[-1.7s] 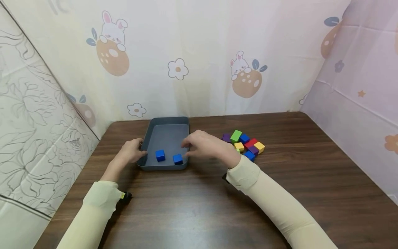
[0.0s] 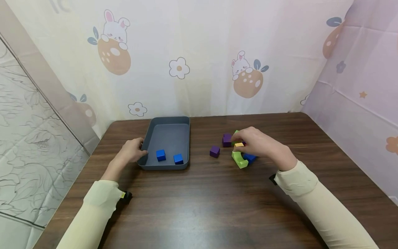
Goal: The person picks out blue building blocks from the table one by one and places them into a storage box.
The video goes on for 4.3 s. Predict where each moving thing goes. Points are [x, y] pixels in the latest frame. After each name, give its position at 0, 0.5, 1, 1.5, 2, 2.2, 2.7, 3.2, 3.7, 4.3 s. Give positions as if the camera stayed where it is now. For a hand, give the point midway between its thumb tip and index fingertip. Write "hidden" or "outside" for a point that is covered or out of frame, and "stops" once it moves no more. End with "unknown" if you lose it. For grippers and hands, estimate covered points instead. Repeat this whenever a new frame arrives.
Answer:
lime green arch block: [239, 160] [239, 160] [239, 160] [239, 160] [239, 160] [239, 160] [239, 160] [232, 161] stops
right hand: [239, 147] [246, 149] [245, 153] [246, 155] [249, 156] [251, 156] [251, 160] [243, 164] [247, 163] [250, 163]

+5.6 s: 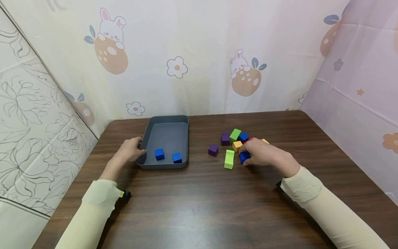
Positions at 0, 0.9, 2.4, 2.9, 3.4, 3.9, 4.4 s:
blue cube block: [244, 158] [244, 157] [238, 149] [229, 147] [219, 145] [203, 144] [188, 143]
right hand: [247, 162] [247, 162] [241, 153] [232, 150] [221, 149] [205, 146] [190, 146]

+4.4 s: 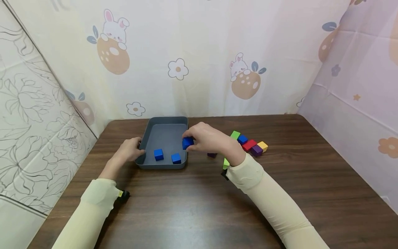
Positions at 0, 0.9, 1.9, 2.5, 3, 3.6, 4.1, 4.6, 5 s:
blue cube block: [188, 143] [175, 140] [176, 144] [177, 147] [177, 149] stops
right hand: [190, 146] [177, 143] [179, 146] [179, 149] [182, 150] [182, 150] [184, 146] [189, 143] [203, 141]

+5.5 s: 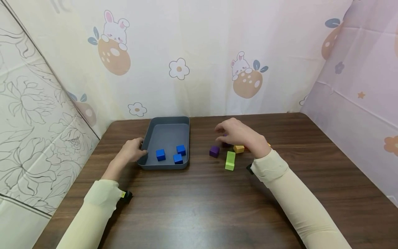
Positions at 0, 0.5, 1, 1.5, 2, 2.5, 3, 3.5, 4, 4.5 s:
right hand: [222, 137] [239, 134] [246, 132] [249, 135] [248, 138] [247, 138] [248, 138] [249, 138] stops

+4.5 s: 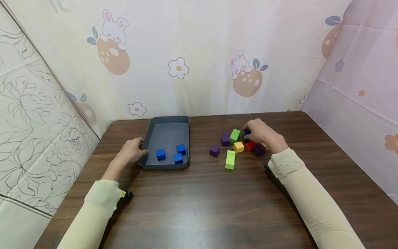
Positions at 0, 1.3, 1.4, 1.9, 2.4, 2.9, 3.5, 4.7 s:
blue cube block: [247, 133] [240, 128] [238, 129] [229, 129] [214, 130] [200, 131] [188, 135] [170, 144]
right hand: [250, 135] [242, 130] [240, 130] [231, 130] [215, 131] [201, 133] [188, 136] [171, 146]

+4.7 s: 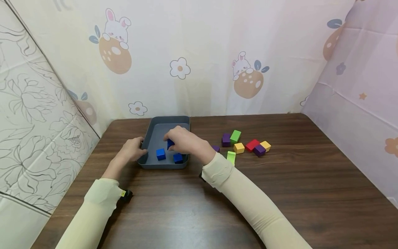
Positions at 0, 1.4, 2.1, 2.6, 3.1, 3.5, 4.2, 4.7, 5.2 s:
blue cube block: [170, 144] [167, 150] [167, 151] [168, 153] stops
right hand: [171, 146] [169, 154] [169, 155] [169, 155] [171, 153] [175, 148] [182, 143] [191, 140] [202, 138]

